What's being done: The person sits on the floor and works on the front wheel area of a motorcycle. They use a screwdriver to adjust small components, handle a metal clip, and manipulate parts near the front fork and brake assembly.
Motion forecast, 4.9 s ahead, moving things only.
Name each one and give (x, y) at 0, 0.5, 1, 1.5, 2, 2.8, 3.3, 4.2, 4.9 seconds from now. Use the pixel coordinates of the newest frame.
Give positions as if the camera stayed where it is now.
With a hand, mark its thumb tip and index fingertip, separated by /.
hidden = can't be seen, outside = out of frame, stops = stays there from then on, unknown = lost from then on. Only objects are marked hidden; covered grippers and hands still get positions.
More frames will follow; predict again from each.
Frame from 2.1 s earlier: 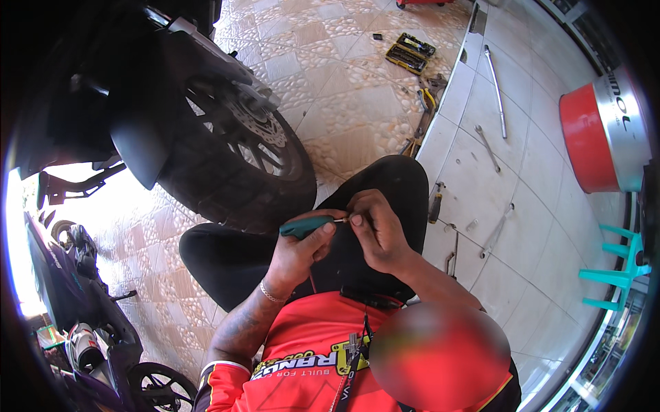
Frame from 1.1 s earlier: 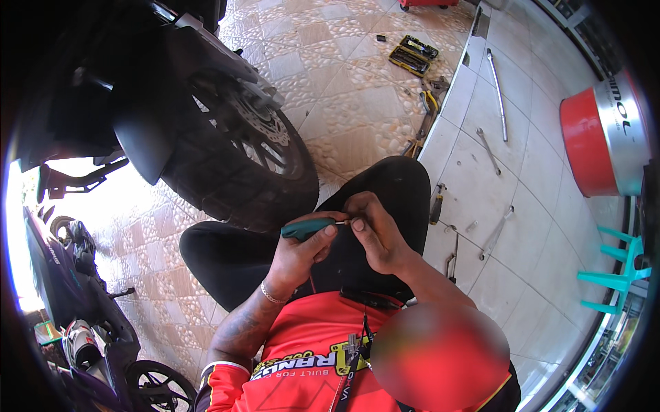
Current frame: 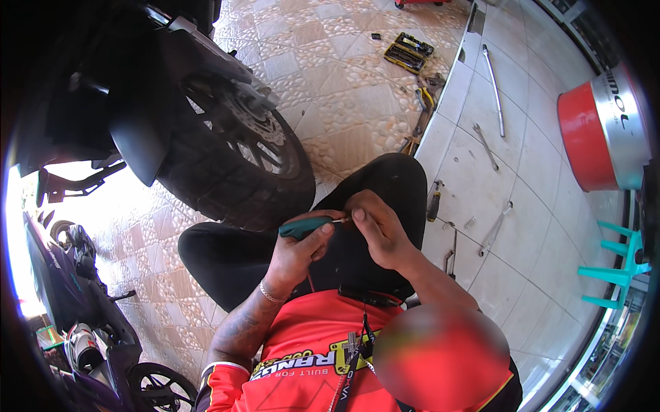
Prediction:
right hand: (352, 211)/(352, 220) (350, 213)/(355, 225) (346, 227)/(351, 222) (349, 220)/(352, 224) (355, 222)/(356, 218) (349, 229)/(353, 211) (352, 226)/(353, 216) (352, 226)/(355, 221) (353, 227)/(358, 235)

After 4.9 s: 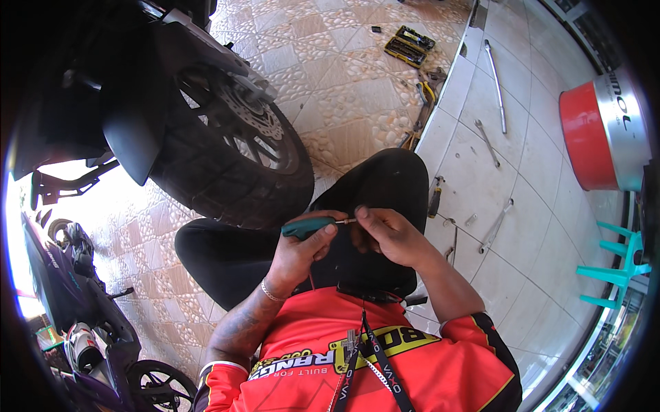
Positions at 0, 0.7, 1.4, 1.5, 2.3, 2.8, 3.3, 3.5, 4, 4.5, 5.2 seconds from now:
teal T-handle hex key: (307, 226) (309, 227) (311, 228) (309, 228) (312, 228) (313, 228) (314, 228) (316, 229) (318, 220) (303, 208) (298, 207)
right hand: (354, 226)/(358, 233) (360, 223)/(359, 224) (358, 231)/(362, 227) (359, 228)/(362, 222) (361, 226)/(358, 229) (362, 231)/(361, 220) (363, 231)/(364, 221) (362, 230)/(363, 222) (340, 248)/(338, 240) (319, 234)/(315, 229) (309, 253)/(304, 242)

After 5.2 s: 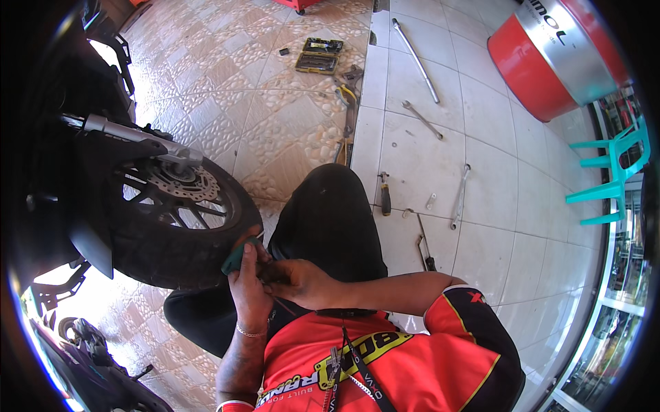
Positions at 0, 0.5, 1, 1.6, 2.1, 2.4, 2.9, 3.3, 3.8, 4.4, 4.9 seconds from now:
teal T-handle hex key: (237, 257) (290, 209) (437, 161) stops
black vape device: (344, 312) (344, 312) (344, 312) (353, 309) (270, 287) (217, 362) (206, 345) (195, 331) (193, 318) (213, 296) (283, 281)
left hand: (248, 247)/(256, 235) (277, 251)/(264, 221) (328, 295)/(328, 270) (342, 319)/(346, 303) (253, 312)/(253, 280) (192, 376)/(199, 335) (184, 364)/(198, 331) (172, 346)/(191, 320) (171, 332)/(188, 307) (198, 315)/(206, 279) (274, 295)/(269, 275)
right hand: (268, 292)/(262, 283) (320, 249)/(314, 240) (438, 181)/(443, 179) (391, 158)/(395, 155) (271, 117)/(275, 116) (254, 154)/(258, 151) (258, 150)/(261, 147) (257, 151)/(260, 148) (257, 150)/(260, 149) (260, 143)/(262, 143) (255, 142)/(258, 142)

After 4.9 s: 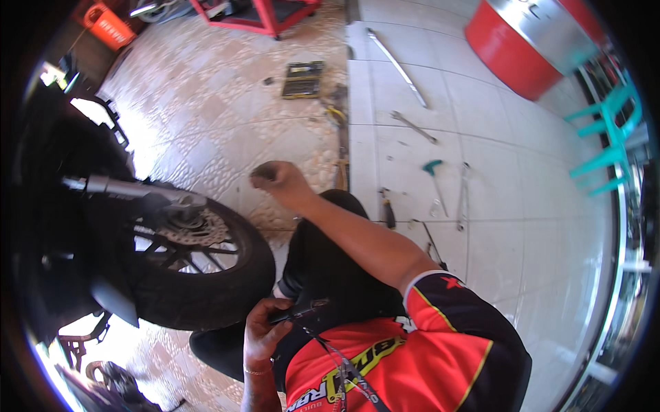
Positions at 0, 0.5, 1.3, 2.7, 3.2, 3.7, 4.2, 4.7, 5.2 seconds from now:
L-shaped metal bracket: (414, 222) (414, 222) (414, 222) (418, 225) (336, 258) (276, 282) (269, 269) (282, 278) (288, 275)
black vape device: (298, 311) (345, 329) (358, 326) stops
left hand: (292, 324)/(285, 306) (317, 341)/(316, 323) (304, 310)/(299, 300) (311, 297)/(306, 289) (305, 292)/(300, 281) (273, 299)/(267, 292) (270, 289)/(268, 282) (282, 295)/(269, 286) (286, 292)/(273, 283)
right hand: (253, 181)/(256, 180) (323, 312)/(320, 305) (311, 313)/(307, 305) (423, 224)/(428, 220) (339, 260)/(341, 252) (278, 285)/(281, 276) (272, 270)/(276, 259) (290, 273)/(281, 272) (291, 282)/(281, 268)

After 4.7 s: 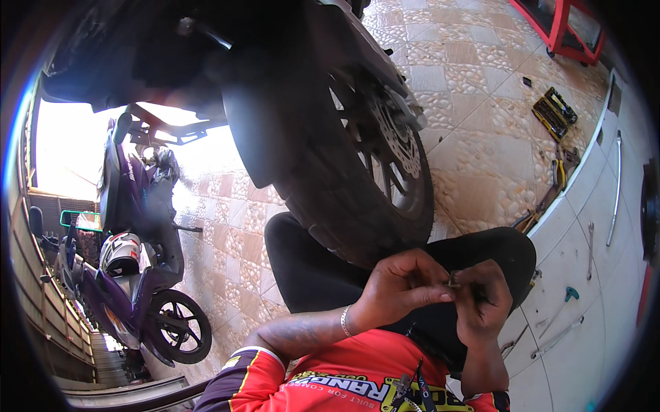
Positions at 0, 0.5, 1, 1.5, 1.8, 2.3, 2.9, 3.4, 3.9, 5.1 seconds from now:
L-shaped metal bracket: (453, 281) (461, 280) (491, 261) (471, 306) (470, 305) (464, 300) (481, 305) (478, 297) (465, 266) (483, 228)
small metal wrench: hidden hidden hidden (462, 337) (462, 336) (475, 328) hidden hidden hidden hidden
small metal bolt: hidden hidden (458, 260) (451, 273) (448, 275) hidden hidden (441, 259) (445, 246) hidden
left hand: (443, 299)/(440, 279) (449, 300)/(447, 281) (446, 268)/(443, 251) (441, 281)/(445, 265) (436, 283)/(441, 270) (436, 282)/(439, 269) (446, 291)/(451, 266) (439, 272)/(436, 251) (439, 260)/(435, 239) (462, 252)/(461, 221)
right hand: (461, 282)/(461, 278) (457, 293)/(464, 274) (482, 270)/(483, 255) (470, 286)/(448, 286) (473, 284)/(451, 284) (458, 282)/(451, 282) (472, 285)/(474, 271) (456, 267)/(458, 234) (443, 289)/(458, 242) (469, 271)/(476, 224)

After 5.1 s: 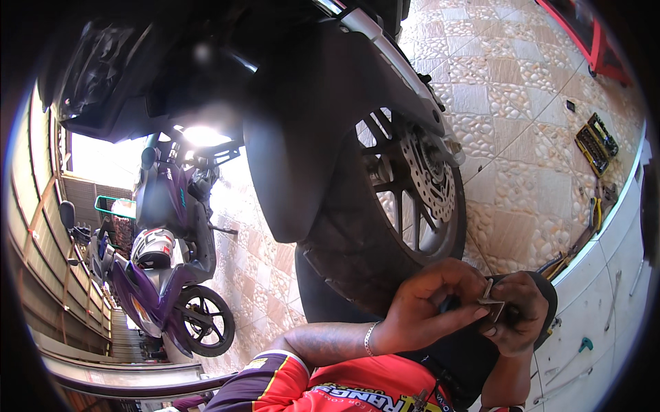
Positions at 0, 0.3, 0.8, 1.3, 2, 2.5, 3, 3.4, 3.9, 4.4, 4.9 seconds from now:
L-shaped metal bracket: (495, 306) (484, 322) (445, 342) (429, 329) (434, 340) (431, 343) (428, 337) (440, 344) (468, 332) (437, 323) (437, 326)
small metal bolt: hidden hidden hidden (419, 327) (424, 339) (424, 340) hidden hidden hidden hidden hidden
left hand: (474, 317)/(478, 289) (465, 328)/(476, 289) (426, 344)/(438, 306) (407, 340)/(417, 303) (415, 351)/(421, 328) (419, 350)/(422, 328) (423, 347)/(427, 323) (427, 353)/(430, 330) (450, 339)/(451, 322) (433, 332)/(421, 323) (432, 329)/(427, 317)
right hand: (476, 337)/(495, 289) (468, 352)/(491, 305) (422, 367)/(454, 327) (404, 365)/(441, 316) (421, 369)/(451, 336) (425, 379)/(450, 341) (420, 362)/(440, 341) (433, 378)/(452, 337) (496, 346)/(530, 322) (435, 349)/(440, 321) (439, 339)/(449, 320)

